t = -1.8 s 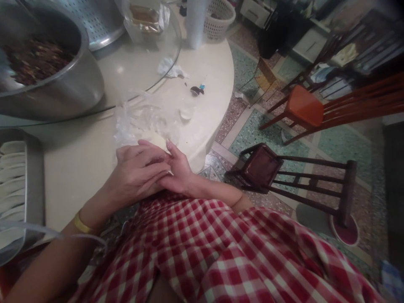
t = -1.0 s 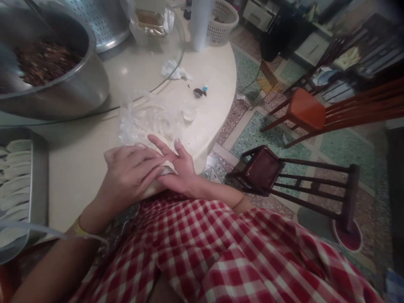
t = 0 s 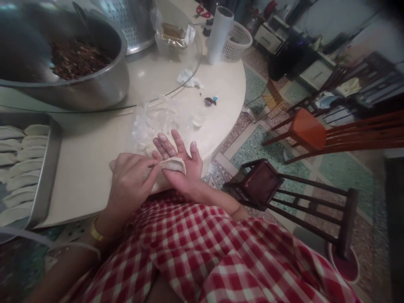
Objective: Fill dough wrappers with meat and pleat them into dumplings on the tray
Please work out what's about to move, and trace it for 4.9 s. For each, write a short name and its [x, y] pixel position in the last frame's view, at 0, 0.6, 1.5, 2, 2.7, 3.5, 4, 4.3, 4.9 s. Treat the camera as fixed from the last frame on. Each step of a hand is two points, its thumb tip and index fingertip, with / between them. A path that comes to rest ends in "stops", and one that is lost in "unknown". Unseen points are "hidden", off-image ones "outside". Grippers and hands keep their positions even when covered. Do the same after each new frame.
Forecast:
folded crescent dumpling: [172, 166] [173, 167] [171, 169] [171, 168] [168, 172] stops
left hand: [159, 165]/[160, 168] [162, 167]/[157, 173] [159, 169]/[165, 163] [158, 169]/[162, 168] [160, 169]/[166, 167] [165, 178]/[165, 172] [166, 178]/[171, 178] [169, 177]/[173, 175] [163, 170]/[165, 169]
right hand: [190, 141]/[171, 132] [191, 143]/[172, 133] [184, 144]/[164, 136] [185, 144]/[167, 134] [174, 146]/[154, 139] [168, 150]/[145, 145] [168, 150]/[145, 145] [171, 148]/[149, 146] [175, 146]/[154, 139]

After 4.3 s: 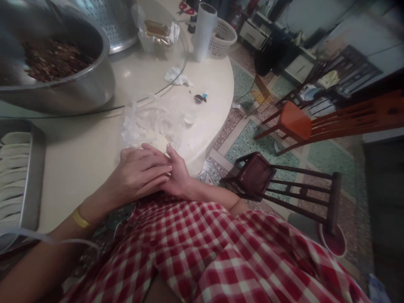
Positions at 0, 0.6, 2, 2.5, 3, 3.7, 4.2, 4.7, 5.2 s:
folded crescent dumpling: [164, 171] [165, 170] outside outside outside outside outside outside outside
left hand: [164, 175]/[169, 173] [158, 169]/[159, 168] outside outside outside outside outside outside [156, 145]/[163, 143]
right hand: [165, 146]/[141, 146] [168, 145]/[146, 139] [152, 143]/[134, 144] [154, 142]/[137, 142] [162, 140]/[145, 140] [165, 141]/[147, 141] [167, 141]/[150, 140] [180, 141]/[165, 138] [183, 148]/[178, 154]

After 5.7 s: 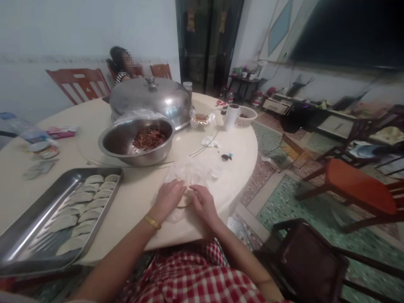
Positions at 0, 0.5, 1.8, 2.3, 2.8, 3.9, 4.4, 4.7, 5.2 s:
round dough wrapper: [185, 198] [185, 196] [172, 186] [157, 187] [148, 196] [173, 221] [168, 214] [165, 211] [160, 205]
right hand: [193, 193]/[187, 189] [193, 194]/[188, 189] [166, 174]/[157, 168] [161, 174]/[155, 164] [169, 241]/[154, 245] [196, 202]/[188, 197] [201, 208]/[198, 199] [197, 205]/[193, 194] [179, 220]/[170, 218]

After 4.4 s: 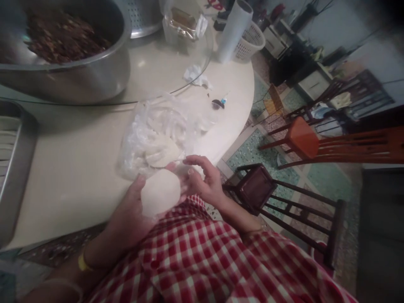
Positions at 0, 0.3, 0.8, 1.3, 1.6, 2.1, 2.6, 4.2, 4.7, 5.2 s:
round dough wrapper: [140, 183] [135, 179] [125, 171] [135, 174] [170, 166] [155, 172] [123, 153] [91, 133] [64, 122] [70, 122]
metal spoon: outside outside outside outside outside outside outside [92, 36] [94, 33] outside
portion of meat filling: hidden hidden hidden hidden hidden hidden hidden hidden [94, 64] [26, 5]
right hand: [189, 171]/[184, 161] [182, 166]/[175, 153] [160, 195]/[145, 197] [152, 199]/[148, 174] [204, 154]/[167, 151] [172, 153]/[138, 150] [172, 75]/[152, 74] [75, 10]/[91, 32] outside/[92, 19] outside

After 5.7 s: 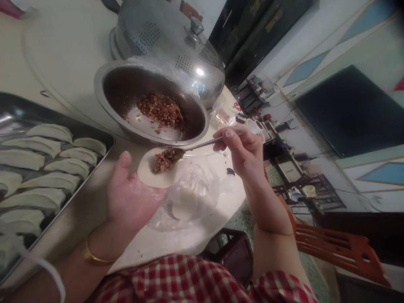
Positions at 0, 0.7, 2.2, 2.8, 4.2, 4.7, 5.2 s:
round dough wrapper: [157, 168] [158, 168] [163, 168] [163, 168] [196, 219] [198, 223] [200, 229]
metal spoon: [197, 146] [193, 158] [208, 163] [212, 138] [199, 103] stops
portion of meat filling: [165, 161] [162, 161] [165, 167] [164, 168] [196, 221] [199, 224] [202, 229]
left hand: [132, 150]/[164, 142] [133, 152]/[165, 147] [134, 153]/[172, 149] [135, 153]/[168, 148] [194, 200]/[196, 185] [193, 203]/[197, 189] [191, 205]/[202, 193]
right hand: [225, 130]/[216, 139] [226, 160]/[210, 164] [243, 169]/[233, 167] [250, 143]/[237, 141] [245, 192]/[237, 185] [239, 175]/[231, 174] [237, 255]/[215, 222]

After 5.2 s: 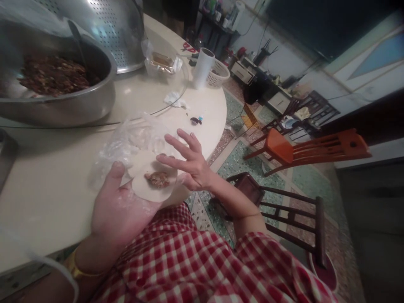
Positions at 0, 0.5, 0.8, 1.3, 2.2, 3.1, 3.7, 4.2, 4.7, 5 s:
round dough wrapper: [155, 180] [138, 172] [134, 169] [139, 167] [128, 173] [123, 166] [129, 165] [130, 163] [120, 167] [118, 167]
portion of meat filling: [158, 179] [140, 173] [136, 170] [141, 168] hidden [126, 167] [132, 165] [132, 163] [122, 168] [121, 167]
left hand: [124, 162]/[147, 149] [94, 156]/[130, 144] [89, 153]/[129, 141] [95, 152]/[129, 139] [91, 157]/[137, 142] [59, 154]/[117, 138] [77, 148]/[123, 134] [76, 151]/[127, 136] [62, 157]/[119, 138] [57, 154]/[115, 137]
right hand: [175, 182]/[154, 165] [172, 195]/[159, 168] [169, 200]/[156, 173] [185, 129]/[184, 133] [120, 214]/[112, 180] [143, 223]/[128, 190] [189, 129]/[187, 132] [195, 131]/[189, 128] [125, 217]/[110, 186] [145, 212]/[131, 185]

